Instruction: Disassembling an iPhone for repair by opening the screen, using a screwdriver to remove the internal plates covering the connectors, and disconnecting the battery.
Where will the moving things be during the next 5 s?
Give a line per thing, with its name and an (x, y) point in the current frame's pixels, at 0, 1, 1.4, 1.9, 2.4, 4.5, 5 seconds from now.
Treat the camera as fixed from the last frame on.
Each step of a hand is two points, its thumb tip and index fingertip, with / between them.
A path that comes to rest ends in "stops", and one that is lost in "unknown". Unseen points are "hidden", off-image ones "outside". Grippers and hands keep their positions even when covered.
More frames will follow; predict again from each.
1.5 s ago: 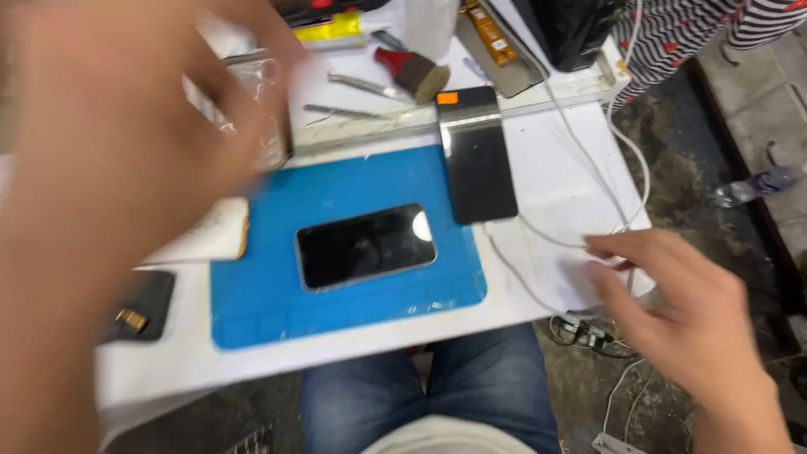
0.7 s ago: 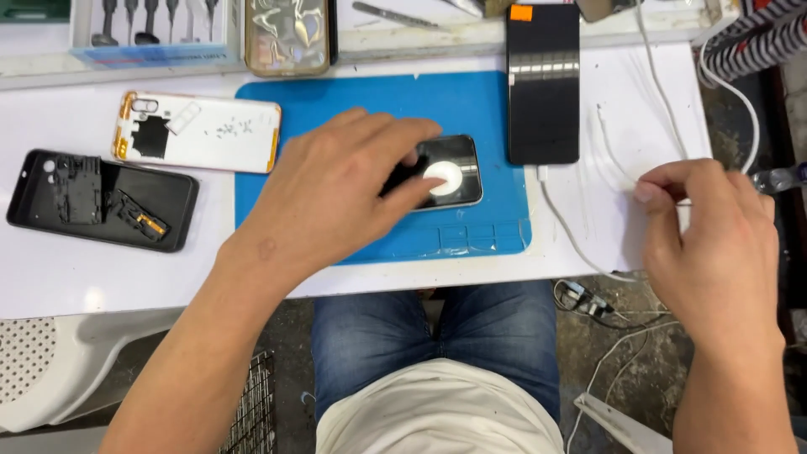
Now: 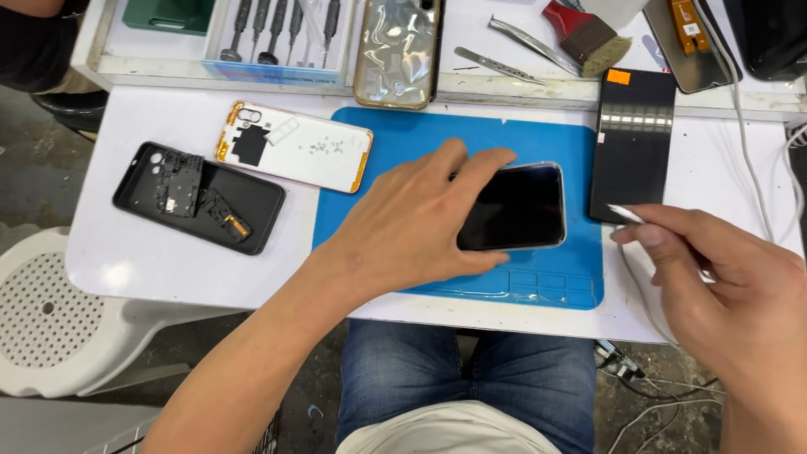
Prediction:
black-screen iPhone: (492, 208) (574, 206) (586, 212) (583, 46) (583, 55) (565, 62) (565, 68)
white charging cable: (700, 267) (668, 254) (662, 238) (641, 259) (616, 267) (551, 295) (551, 295)
left hand: (500, 257)/(506, 157) (514, 222)/(555, 163) (504, 228)/(579, 165) outside/(580, 44) (497, 47)/(558, 83) (480, 80)/(544, 111) (477, 83)/(545, 114)
right hand: (650, 225)/(637, 212) (607, 235)/(602, 254) (593, 221)/(572, 183) (559, 117)/(531, 102) (571, 101)/(579, 106) unknown

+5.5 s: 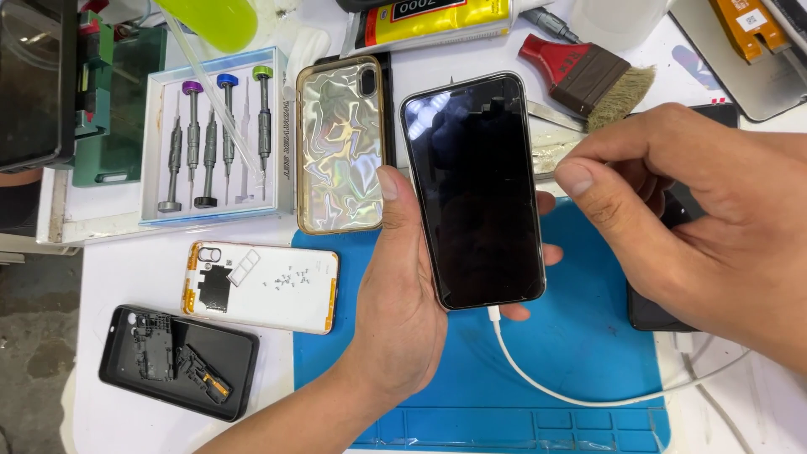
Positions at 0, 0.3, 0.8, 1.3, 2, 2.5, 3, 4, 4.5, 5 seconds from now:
black-screen iPhone: (474, 192) (474, 201) (478, 206) (484, 210) (489, 220) (483, 220) (487, 214) stops
left hand: (389, 174)/(524, 163) (390, 180)/(526, 168) (390, 181)/(528, 171) (402, 182)/(543, 184) (407, 188)/(539, 176) (405, 192)/(532, 172) (403, 189)/(540, 178) (409, 190)/(532, 165) (409, 193)/(533, 166) (405, 192)/(528, 173)
right hand: (569, 172)/(576, 162) (563, 179)/(559, 187) (568, 190)/(569, 185) (580, 183)/(581, 190) (602, 195)/(605, 182) (595, 185)/(603, 181) (586, 193)/(597, 177) (594, 179)/(586, 193) (592, 180)/(586, 189) (590, 176)/(581, 195)

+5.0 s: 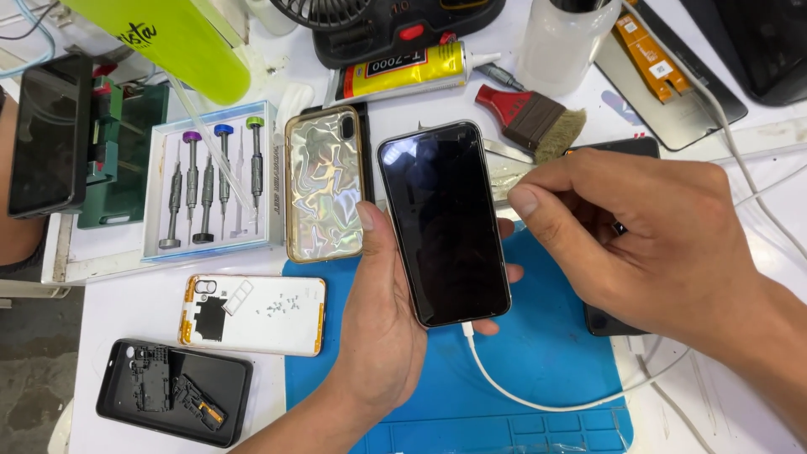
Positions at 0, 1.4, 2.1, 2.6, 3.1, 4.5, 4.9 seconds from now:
black-screen iPhone: (445, 224) (450, 232) (539, 225) (539, 220) (563, 221) (505, 202) (520, 211)
left hand: (367, 210)/(481, 190) (400, 211)/(489, 197) (526, 293)/(540, 252) (524, 290)/(536, 254) (553, 303)/(520, 341) (510, 270)/(517, 264) (519, 277)/(525, 271)
right hand: (524, 189)/(522, 207) (530, 195)/(526, 201) (556, 163)/(535, 197) (530, 206)/(524, 210) (574, 190)/(518, 149) (496, 214)/(492, 185) (532, 152)/(511, 180)

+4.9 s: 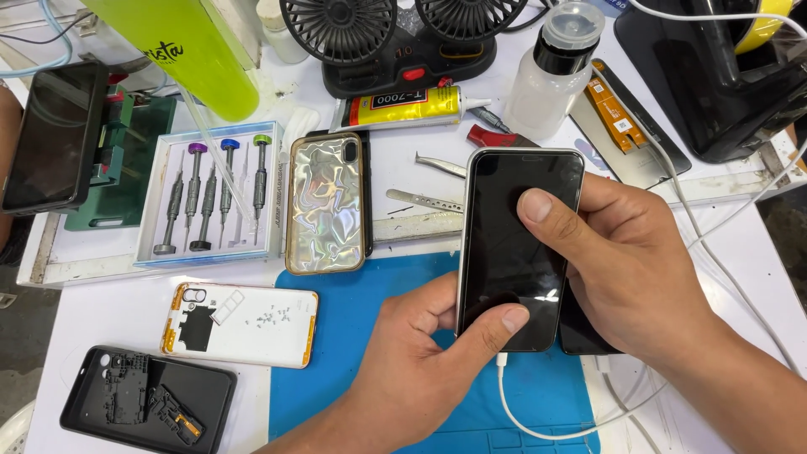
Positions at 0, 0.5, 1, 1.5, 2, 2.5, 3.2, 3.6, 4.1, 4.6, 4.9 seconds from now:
black-screen iPhone: (518, 250) (508, 243) (505, 232) (509, 234) (516, 228) (501, 241) (477, 216) (476, 212) (474, 203) (509, 213) (529, 236)
left hand: (516, 312)/(520, 306) (506, 302)/(513, 289) (457, 263)/(441, 319) (459, 266)/(447, 322) (466, 271)/(513, 271) (440, 258)/(511, 230) (415, 222)/(507, 212) (420, 218)/(505, 206) (418, 215)/(494, 193) (445, 215)/(522, 210) (452, 229)/(539, 232)
right hand: (531, 198)/(510, 221) (512, 217)/(513, 224) (555, 177)/(524, 214) (564, 177)/(541, 225) (577, 177)/(569, 229) (555, 196)/(549, 246) (714, 37)/(659, 78) (628, 101)/(607, 113) (476, 294)/(531, 99) (478, 253)/(533, 103) (513, 180)/(547, 145)

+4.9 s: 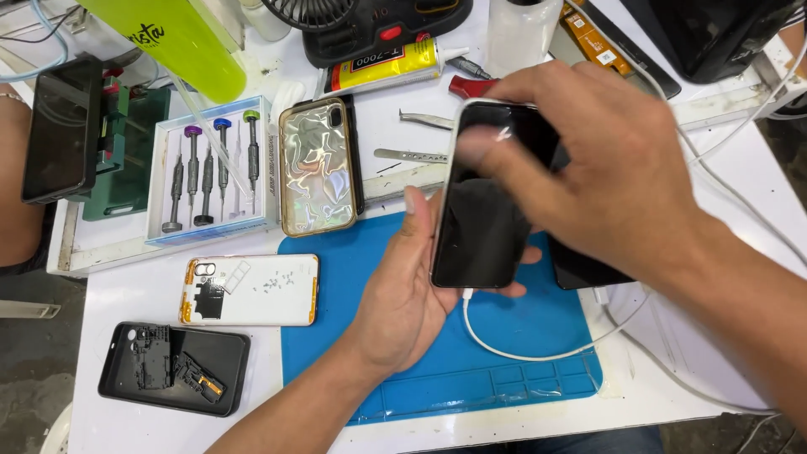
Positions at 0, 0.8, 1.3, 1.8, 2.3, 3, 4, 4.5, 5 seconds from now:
black-screen iPhone: (492, 194) (480, 199) (481, 197) (471, 196) (454, 172) (466, 170) (447, 176) stops
left hand: (412, 193)/(505, 190) (413, 196)/(501, 194) (409, 198)/(499, 197) (403, 194)/(487, 178) (381, 189)/(476, 163) (383, 189)/(481, 162) (372, 192)/(463, 156) (375, 190)/(467, 154) (378, 191)/(458, 154)
right hand: (467, 139)/(498, 99) (491, 142)/(474, 89) (449, 219)/(478, 88) (481, 163)/(473, 78) (464, 231)/(479, 175) (491, 237)/(497, 171) (495, 257)/(473, 174) (478, 261)/(452, 189) (480, 259)/(459, 180)

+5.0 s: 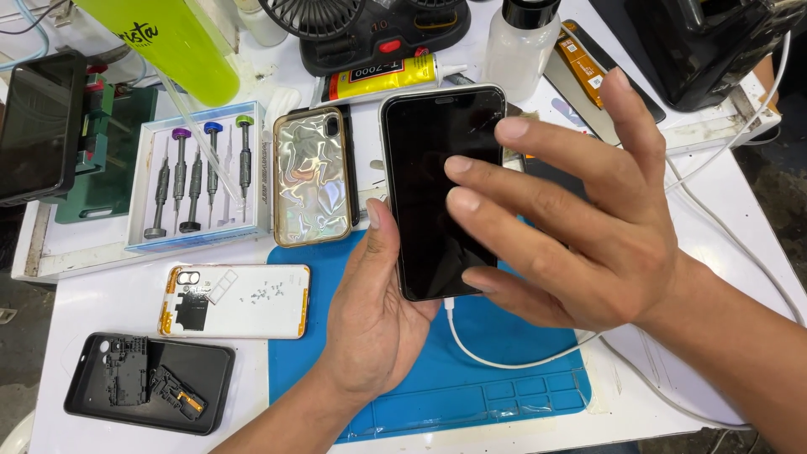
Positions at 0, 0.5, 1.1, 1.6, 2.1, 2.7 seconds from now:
black-screen iPhone: (444, 193) (452, 200) (456, 202) (457, 201) (457, 203) (464, 198)
left hand: (375, 205)/(456, 170) (380, 213)/(470, 182) (385, 215)/(467, 181) (383, 215)/(466, 180) (388, 217)/(471, 185) (393, 215)/(473, 183)
right hand: (480, 279)/(460, 198) (449, 263)/(469, 167) (454, 268)/(486, 154) (448, 265)/(464, 155) (454, 267)/(465, 160) (457, 268)/(470, 158)

